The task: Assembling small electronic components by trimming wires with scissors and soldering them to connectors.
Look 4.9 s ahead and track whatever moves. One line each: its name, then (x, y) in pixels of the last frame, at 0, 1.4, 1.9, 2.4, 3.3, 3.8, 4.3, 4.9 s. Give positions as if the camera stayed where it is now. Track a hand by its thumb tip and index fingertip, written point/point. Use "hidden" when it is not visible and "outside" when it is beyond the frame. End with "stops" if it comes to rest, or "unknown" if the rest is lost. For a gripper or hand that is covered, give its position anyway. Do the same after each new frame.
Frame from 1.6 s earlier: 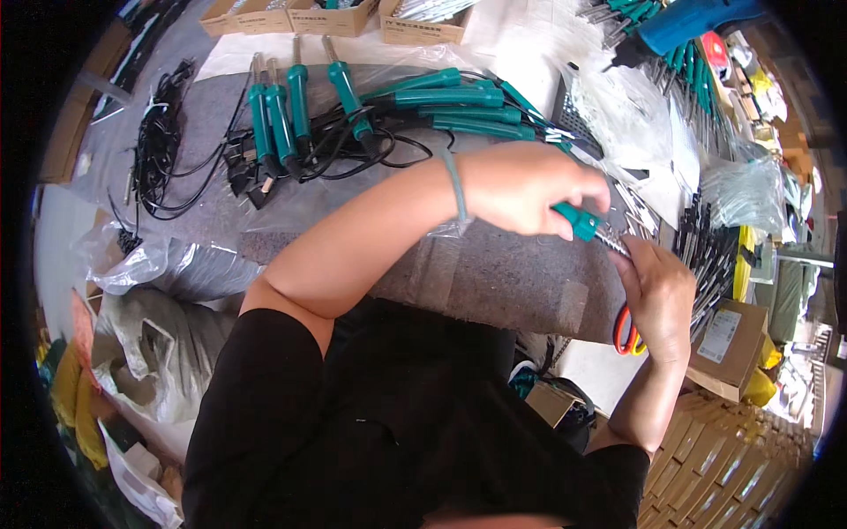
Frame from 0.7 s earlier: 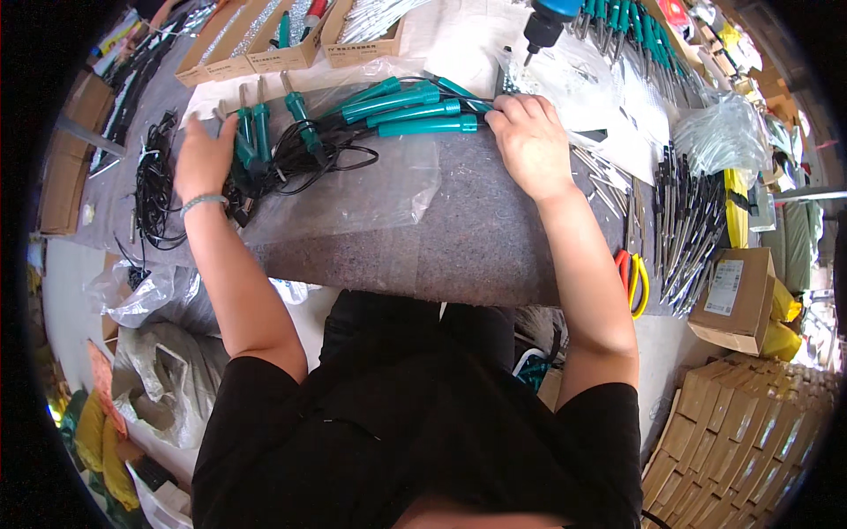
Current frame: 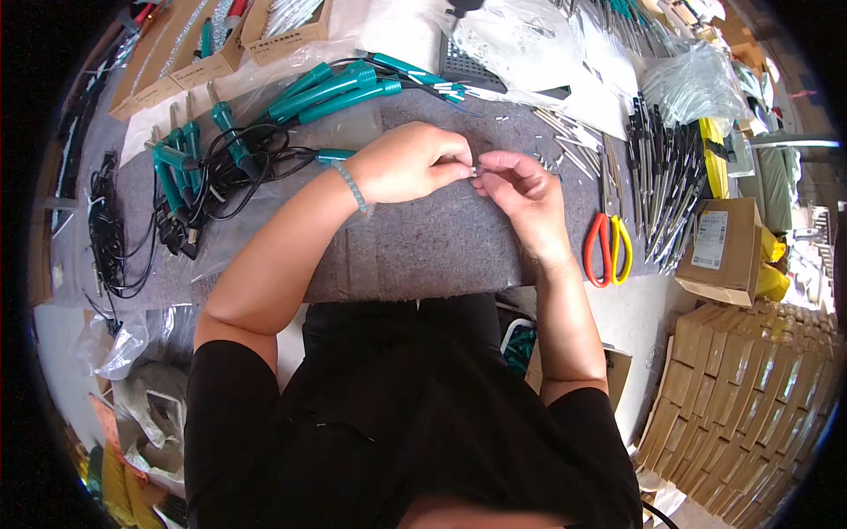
teal handle with black power cord: (349, 156) (340, 151) (336, 135) (330, 133) (336, 139) stops
metal heating element with black base: hidden (518, 178) (494, 172) (473, 154) (472, 163) (471, 168) (477, 173) (478, 160)
left hand: (463, 177)/(461, 168) (451, 155)/(449, 144) (443, 154)/(443, 141) (446, 136)/(446, 127) (460, 150)/(454, 142) (459, 131)/(448, 128) stops
right hand: (483, 175)/(481, 164) (547, 217)/(549, 197) (500, 182)/(499, 163) (478, 144)/(480, 138) (467, 156)/(467, 148) (469, 156)/(466, 150) (463, 152)/(460, 152) (457, 158)/(462, 151)

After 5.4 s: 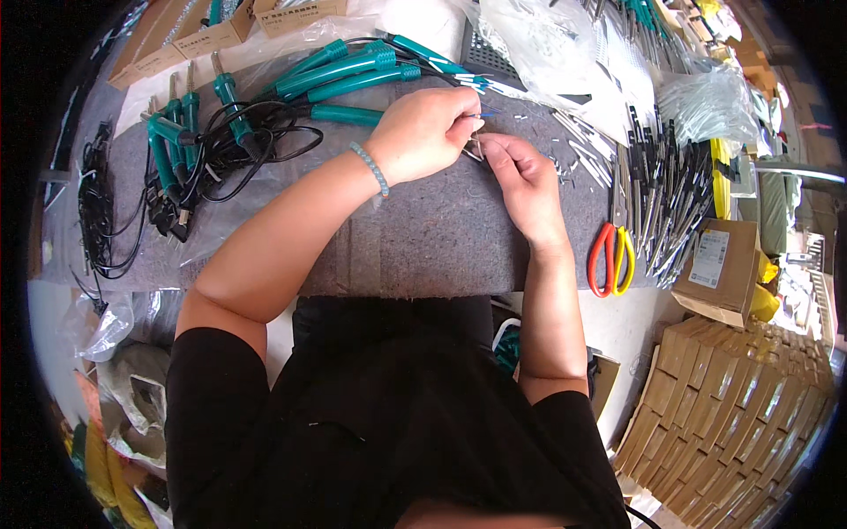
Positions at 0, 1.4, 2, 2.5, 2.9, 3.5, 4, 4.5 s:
teal handle with black power cord: (348, 115) (342, 119) (344, 121) (343, 120) (345, 123) (331, 119) stops
left hand: (476, 120)/(464, 118) (470, 148)/(462, 141) (474, 147)/(466, 139) (471, 153)/(464, 143) (470, 156)/(465, 146) (429, 167)/(434, 153) (435, 152)/(433, 145) (464, 139)/(464, 129)
right hand: (482, 150)/(478, 141) (483, 157)/(488, 152) (499, 157)/(504, 143) (484, 164)/(487, 155) (481, 168)/(485, 158) (487, 174)/(498, 153) (465, 169)/(471, 150) (469, 164)/(474, 151)

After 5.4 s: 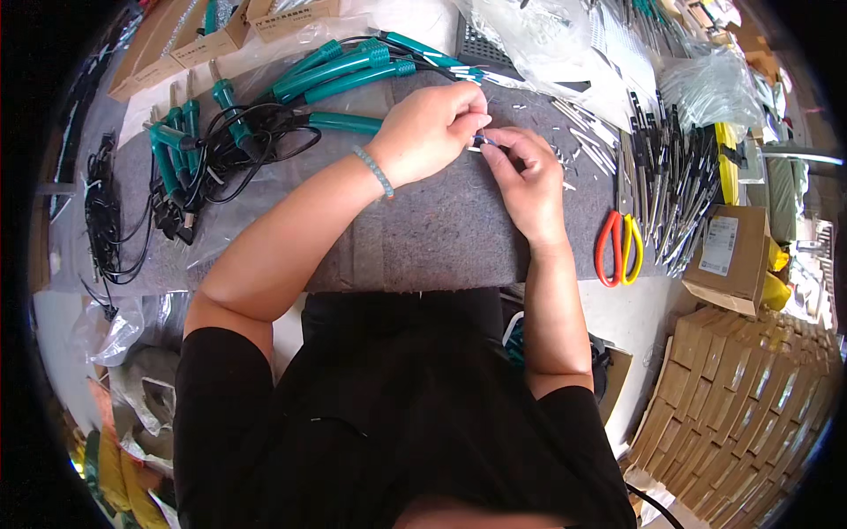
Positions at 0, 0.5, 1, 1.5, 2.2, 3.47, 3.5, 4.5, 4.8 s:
left hand: (483, 119)/(472, 121) (481, 116)/(474, 116) (484, 121)/(476, 118) (478, 114)/(469, 111) (478, 112)/(469, 115) (475, 139)/(471, 133) stops
right hand: (485, 148)/(488, 136) (486, 140)/(483, 134) (483, 144)/(489, 137) (480, 144)/(483, 132) (488, 145)/(488, 138) (532, 144)/(537, 140) (515, 142)/(521, 130) (489, 156)/(492, 145) (492, 157)/(494, 144)

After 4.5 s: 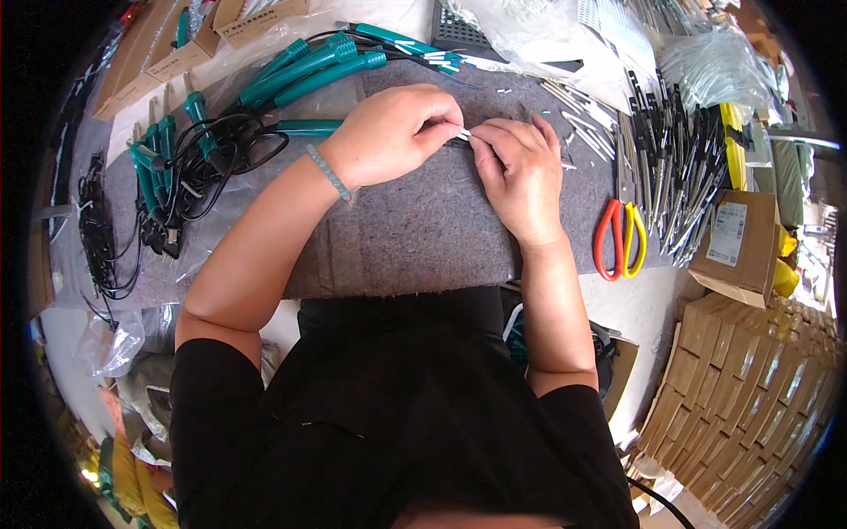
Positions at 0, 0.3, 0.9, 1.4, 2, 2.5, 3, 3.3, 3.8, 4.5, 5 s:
teal handle with black power cord: (315, 127) (317, 124) (317, 130) (314, 137) (320, 136) (313, 141) (313, 145) (316, 144) (315, 143) (305, 140) (308, 128)
metal heating element with black base: hidden hidden (520, 148) (523, 147) (528, 149) (531, 148) (534, 150) (531, 145) (521, 146) (493, 143) (507, 147)
scissors with red and yellow handles: (621, 204) (621, 204) (619, 207) (613, 219) (612, 254) (530, 262) (511, 232) (502, 223) (520, 220) (617, 207) (617, 207)
left hand: (454, 130)/(450, 126) (458, 130)/(452, 127) (451, 162)/(435, 154) (456, 150)/(436, 158) (465, 146)/(450, 147) (464, 137)/(461, 141) (463, 138)/(463, 142) (464, 135)/(462, 142) (461, 135)/(459, 141) (462, 138)/(457, 137) (447, 121)/(447, 117)
right hand: (474, 147)/(477, 134) (477, 147)/(479, 134) (608, 226)/(620, 214) (631, 249)/(631, 249) (587, 279)/(603, 266) (484, 297)/(546, 268) (464, 266)/(531, 254) (452, 257)/(522, 251) (483, 248)/(530, 252) (470, 150)/(474, 121) (476, 139)/(479, 132)

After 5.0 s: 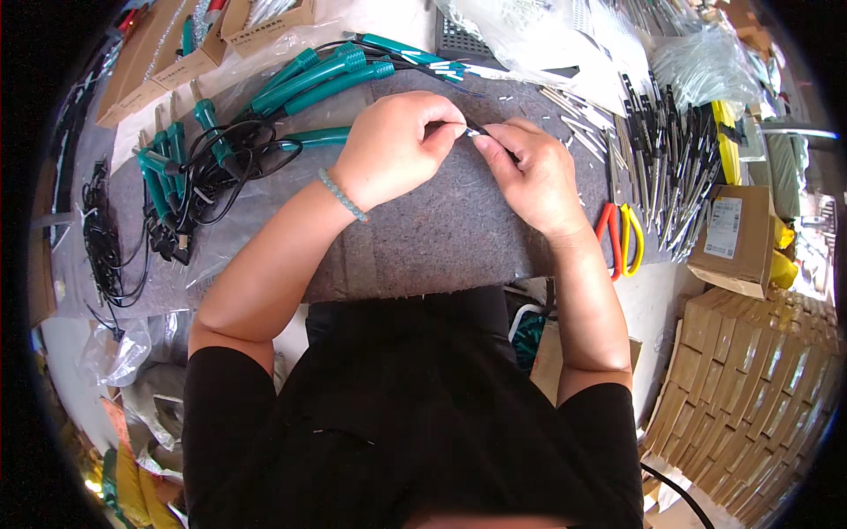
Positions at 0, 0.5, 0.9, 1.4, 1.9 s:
teal handle with black power cord: (318, 136) (310, 143) (314, 142) (293, 146) hidden
metal heating element with black base: (510, 152) (505, 153) (505, 156) (517, 171) (505, 155)
left hand: (452, 129)/(451, 125) (451, 126)/(447, 140) (449, 139)/(446, 136) (447, 165)/(454, 156) (434, 162)/(442, 159)
right hand: (480, 146)/(483, 139) (479, 146)/(485, 136) (482, 145)/(486, 137) (483, 179)/(479, 173) (468, 165)/(467, 166)

